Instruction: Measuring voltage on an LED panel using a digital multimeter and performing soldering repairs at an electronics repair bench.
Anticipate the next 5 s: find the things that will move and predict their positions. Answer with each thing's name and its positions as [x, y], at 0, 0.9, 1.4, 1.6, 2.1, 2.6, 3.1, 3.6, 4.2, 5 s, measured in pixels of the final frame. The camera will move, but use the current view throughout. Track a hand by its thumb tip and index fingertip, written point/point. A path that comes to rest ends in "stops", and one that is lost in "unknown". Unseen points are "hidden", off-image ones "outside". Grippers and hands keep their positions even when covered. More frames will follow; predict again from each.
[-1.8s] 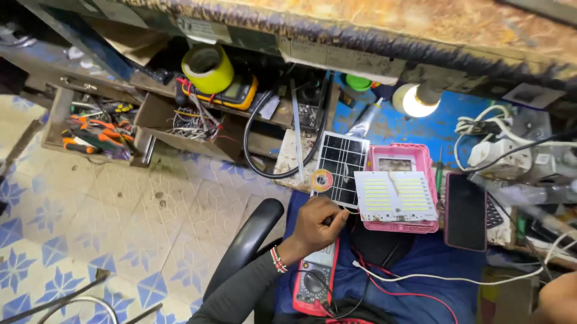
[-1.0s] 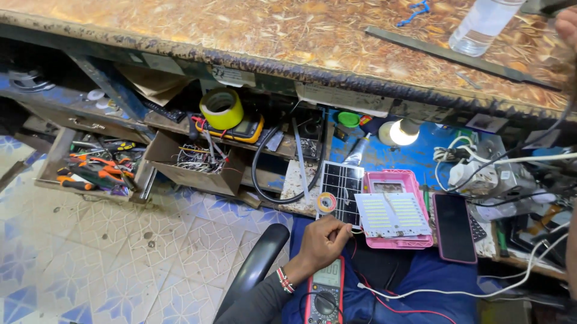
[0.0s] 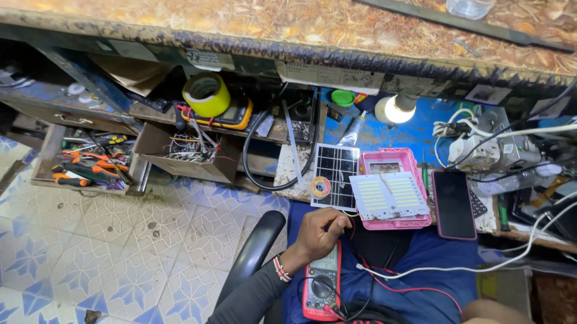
white USB cable: [446, 268] [441, 263] [433, 249] [422, 230] [401, 255] [404, 258] [400, 257] [402, 258] [421, 280] [461, 307]
white LED panel board: [389, 195] [389, 195] [387, 168] [383, 169] [382, 183] [390, 204] [391, 205] [396, 215] [399, 221] [400, 226]
left hand: [345, 215]/[351, 225] [348, 219]/[355, 233] [363, 215]/[369, 232] [370, 210]/[378, 234] [364, 216]/[367, 227] [362, 221]/[360, 227] [363, 219]/[362, 225] stops
right hand: outside/[412, 323] [373, 268]/[373, 269] [383, 268]/[374, 266] [411, 255]/[394, 258] [385, 252]/[382, 239] [390, 260]/[390, 244] [399, 254]/[386, 243] [392, 268]/[389, 247] [409, 275]/[409, 268] [435, 291]/[424, 294]

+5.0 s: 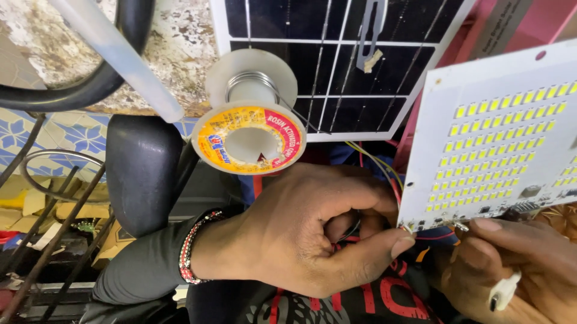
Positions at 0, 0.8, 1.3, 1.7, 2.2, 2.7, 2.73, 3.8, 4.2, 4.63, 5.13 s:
white USB cable: [505, 292] [472, 292] [461, 294] [468, 290] [491, 289] [498, 227] [502, 229] [525, 250] [529, 254] [524, 251] [522, 249]
white LED panel board: [500, 140] [507, 141] [507, 141] [507, 141] [518, 138] [548, 182] [546, 181] [536, 178] [534, 177] [541, 193] [531, 181]
left hand: [404, 241]/[403, 234] [402, 244]/[401, 224] [402, 242]/[404, 226] [400, 243]/[407, 226] [422, 237]/[370, 244] [462, 256]/[417, 241] [460, 254]/[413, 242] [442, 238]/[392, 239] [439, 235]/[391, 241] [446, 253]/[401, 245] [438, 244]/[395, 240]
right hand: [474, 225]/[451, 214] [443, 257]/[452, 216] [455, 287]/[444, 223] [448, 311]/[446, 227] [454, 269]/[458, 239] [411, 257]/[406, 228] [411, 258]/[406, 228] [414, 254]/[413, 234] [415, 254]/[413, 237] [412, 251]/[411, 235] [408, 248]/[411, 234]

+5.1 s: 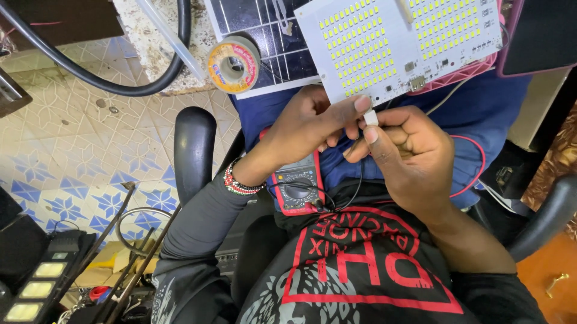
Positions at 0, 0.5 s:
white USB cable: [442, 102] [480, 93]
white LED panel board: [399, 40] [397, 15]
right hand: [368, 131]/[371, 126] [367, 129]/[368, 115]

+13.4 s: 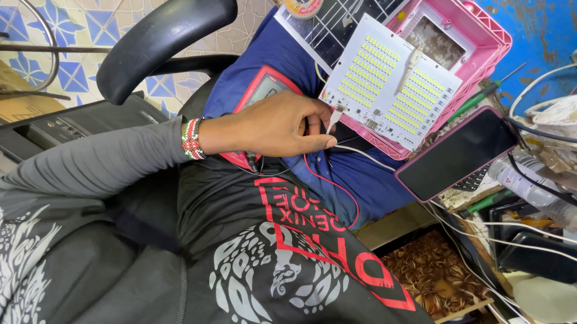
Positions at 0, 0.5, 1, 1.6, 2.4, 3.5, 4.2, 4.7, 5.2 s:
white USB cable: [379, 163] [379, 163] [379, 163] [340, 124] [382, 156] [376, 157] [328, 140] [363, 161] [363, 161]
white LED panel board: [390, 83] [390, 83] [401, 88] [404, 77] [406, 75] [403, 79] [403, 84] [402, 94] [402, 95]
red multimeter probe: hidden hidden [329, 141] hidden hidden hidden hidden [353, 147] [349, 149]
left hand: [329, 145]/[329, 132] [326, 155]/[331, 132] [332, 114]/[303, 123] [339, 97]/[320, 120] [336, 100]/[320, 113] [338, 101]/[321, 112] [335, 106]/[319, 112] [331, 115]/[314, 110] [330, 115]/[315, 111]

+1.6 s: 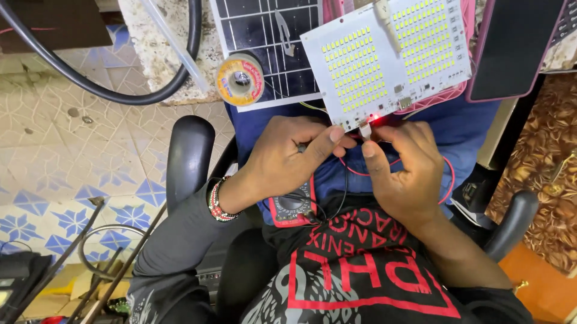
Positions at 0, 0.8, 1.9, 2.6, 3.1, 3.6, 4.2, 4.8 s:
white USB cable: [365, 131] [434, 118] [426, 115] [366, 139] [415, 123] stops
white LED panel board: [386, 59] [385, 54] [386, 56] [389, 56] [396, 60] [396, 59] [384, 114] [384, 114]
red multimeter probe: hidden hidden hidden hidden [400, 147] [398, 151] [365, 151] [365, 167]
black multimeter probe: hidden hidden hidden hidden [383, 131] [383, 131] [383, 131] [398, 123]
left hand: [344, 129]/[347, 154] [344, 133]/[342, 152] [346, 132]/[341, 150] [349, 136]/[339, 150] [352, 142]/[333, 149] [351, 143]/[334, 149] [321, 165]/[323, 149] [335, 200]/[346, 179]
right hand: [369, 145]/[372, 138] [366, 137]/[365, 158] [367, 138]/[362, 152] [374, 137]/[369, 143] [418, 136]/[403, 137] [425, 143]/[408, 144] [394, 165]/[396, 158] [367, 160]/[350, 152]

